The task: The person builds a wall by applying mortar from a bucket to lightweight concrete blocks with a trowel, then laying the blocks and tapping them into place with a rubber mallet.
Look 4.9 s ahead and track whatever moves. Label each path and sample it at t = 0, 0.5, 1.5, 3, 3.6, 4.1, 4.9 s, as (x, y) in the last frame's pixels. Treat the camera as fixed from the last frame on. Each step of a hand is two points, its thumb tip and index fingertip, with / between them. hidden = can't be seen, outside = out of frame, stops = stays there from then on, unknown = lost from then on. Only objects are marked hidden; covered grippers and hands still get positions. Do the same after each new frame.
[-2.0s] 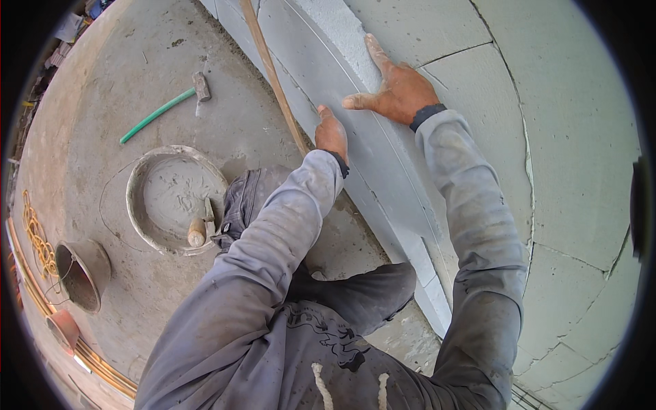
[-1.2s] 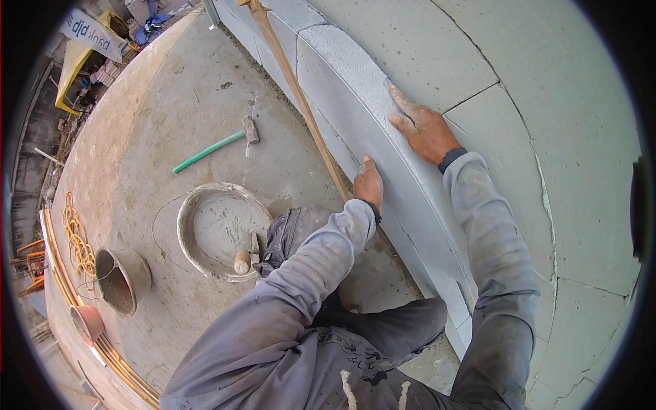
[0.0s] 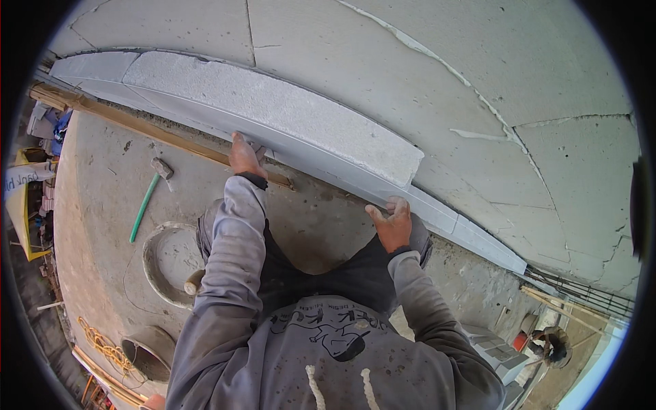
light grey concrete block: (282, 118) (280, 123) (280, 115) (281, 113) (280, 117) (286, 118) (284, 98)
left hand: (234, 133)/(248, 142) (237, 132)/(249, 138) (242, 134)/(247, 139) (211, 87)/(194, 108) (207, 88)/(198, 94) (207, 86)/(198, 95) (216, 117)/(186, 104)
right hand: (368, 210)/(382, 205) (356, 188)/(372, 173) (358, 188)/(368, 173) (359, 186)/(369, 168) (356, 188)/(370, 167) (354, 186)/(363, 173) (257, 211)/(259, 207)

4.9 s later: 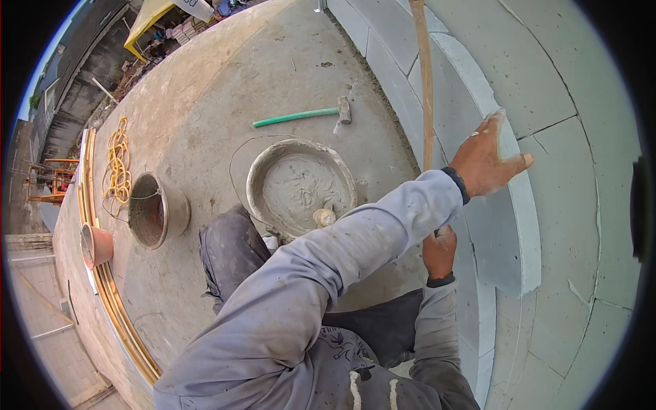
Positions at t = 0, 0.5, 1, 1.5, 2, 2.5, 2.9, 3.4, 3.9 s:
green-handled mallet: (311, 114) (311, 114) (315, 133) (348, 101) (413, 266) (453, 341) (471, 338) (471, 335) (460, 336)
left hand: (522, 158)/(489, 117) (220, 161)/(225, 150) (222, 157)/(228, 140) (239, 150)/(249, 138) (305, 80)/(317, 75) (522, 116)/(505, 92) (493, 97)/(463, 82) (488, 101)/(465, 86) (487, 98)/(468, 87)
right hand: (427, 224)/(428, 221) (329, 124)/(336, 113) (319, 128)/(332, 126) (347, 98)/(348, 104) (402, 254)/(407, 253) (470, 327)/(466, 325) (484, 319)/(479, 321) (484, 315)/(480, 316) (467, 319)/(464, 320)

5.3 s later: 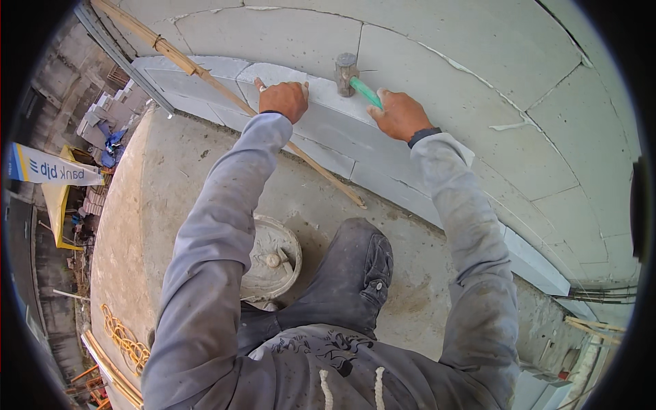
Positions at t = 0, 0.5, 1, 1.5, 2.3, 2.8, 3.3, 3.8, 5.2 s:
green-handled mallet: (373, 98) (370, 100) (369, 104) (432, 266) (445, 236) (445, 239) (443, 236) (442, 248) (413, 296)
left hand: (306, 86)/(293, 95) (307, 86)/(295, 94) (306, 86)/(294, 94) (300, 86)/(289, 90) (297, 88)/(286, 89) (296, 86)/(283, 86) (289, 83)/(274, 85) (290, 87)/(275, 87) (189, 301)/(195, 302)
right hand: (375, 107)/(387, 103) (371, 112)/(384, 107) (372, 121)/(384, 111) (437, 245)/(433, 250) (452, 209)/(450, 215) (448, 214)/(445, 219) (441, 216)/(438, 221) (438, 231)/(436, 233) (455, 208)/(460, 203)

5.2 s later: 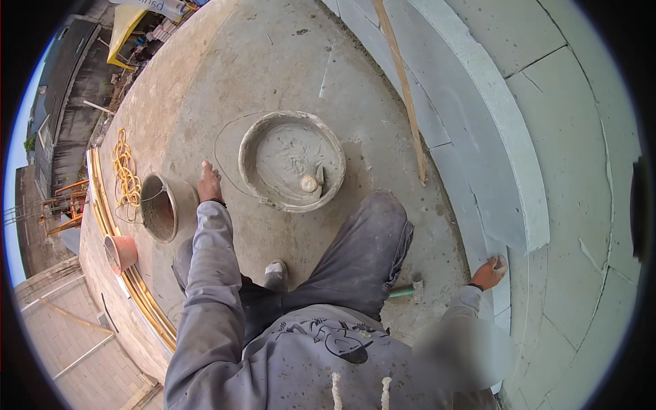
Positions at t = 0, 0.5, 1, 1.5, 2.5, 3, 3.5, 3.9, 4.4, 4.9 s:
green-handled mallet: (402, 292) (410, 291) (397, 288) (405, 309) hidden hidden hidden hidden hidden (405, 369)
bucket of mortar: (292, 161) (292, 161) (294, 161) (303, 180) (381, 258) (379, 248) (393, 233) (388, 233) (389, 233) (394, 233)
wooden-handled trowel: (315, 182) (315, 182) (315, 182) (315, 182) (315, 182) (315, 182) (315, 182) (364, 270) (357, 290) (358, 301)
left hand: (203, 162)/(210, 165) (222, 162)/(236, 151) (228, 162)/(242, 162) (294, 139)/(298, 147) (392, 222)/(383, 231) (365, 204)/(361, 214) (353, 185)/(357, 192) (344, 195)/(345, 196) stops
right hand: (495, 255)/(501, 254) (413, 305)/(419, 305) (370, 291)/(371, 294) (388, 317)/(392, 316) (331, 362)/(328, 362) (296, 392)/(293, 390) (441, 315)/(458, 313) (393, 267)/(403, 264) (392, 281)/(406, 277) (421, 307)/(430, 297)

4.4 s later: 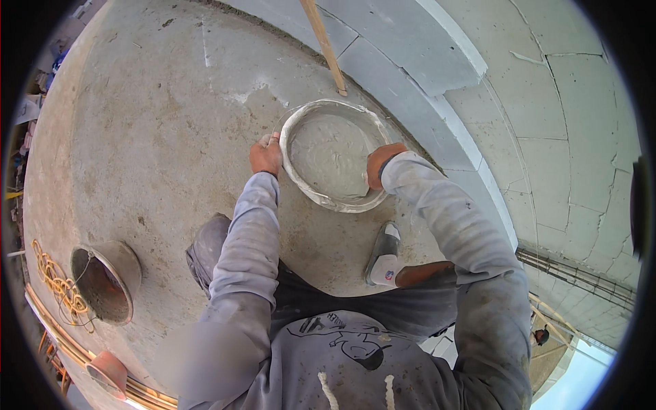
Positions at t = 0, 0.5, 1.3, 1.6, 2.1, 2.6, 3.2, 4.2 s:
bucket of mortar: (335, 155) (341, 151) (313, 146) (300, 149) (290, 145) (268, 145) (250, 140) (236, 138)
wooden-handled trowel: (369, 184) (392, 171) (381, 157) (399, 160) (469, 120) (498, 169) (512, 209) (477, 210)
left hand: (274, 133)/(275, 136) (272, 132)/(277, 138) (252, 141)/(247, 145) (244, 146)/(239, 154) (235, 144)/(228, 152) (213, 141)/(211, 155) (200, 133)/(197, 143) (192, 130)/(185, 143)
right hand: (379, 178)/(386, 169) (427, 174)/(428, 162) (409, 181)/(410, 175) (433, 183)/(424, 182) (467, 149)/(472, 137) (481, 192)/(487, 182) (491, 228)/(496, 221) (450, 230)/(459, 228)

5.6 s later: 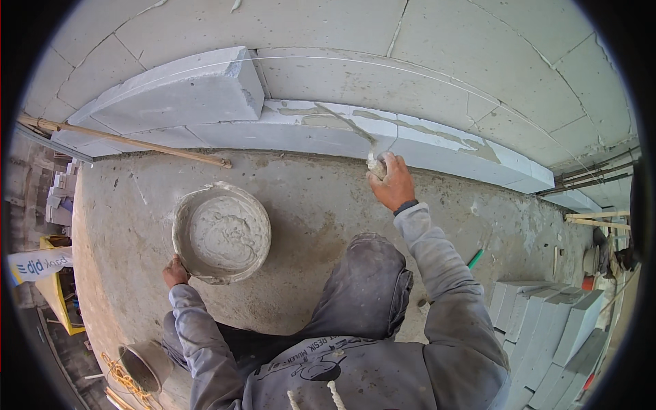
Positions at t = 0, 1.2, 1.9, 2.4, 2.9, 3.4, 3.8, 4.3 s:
wooden-handled trowel: (357, 131) (384, 154) (437, 156) (301, 131) (365, 136) (462, 162) (469, 194) (375, 169)
right hand: (367, 174)/(380, 163) (394, 200)/(403, 192) (437, 174)/(442, 181) (300, 154)/(309, 155) (368, 169)/(381, 162) (463, 187)/(469, 185) (471, 216)/(475, 219) (405, 189)/(405, 180)

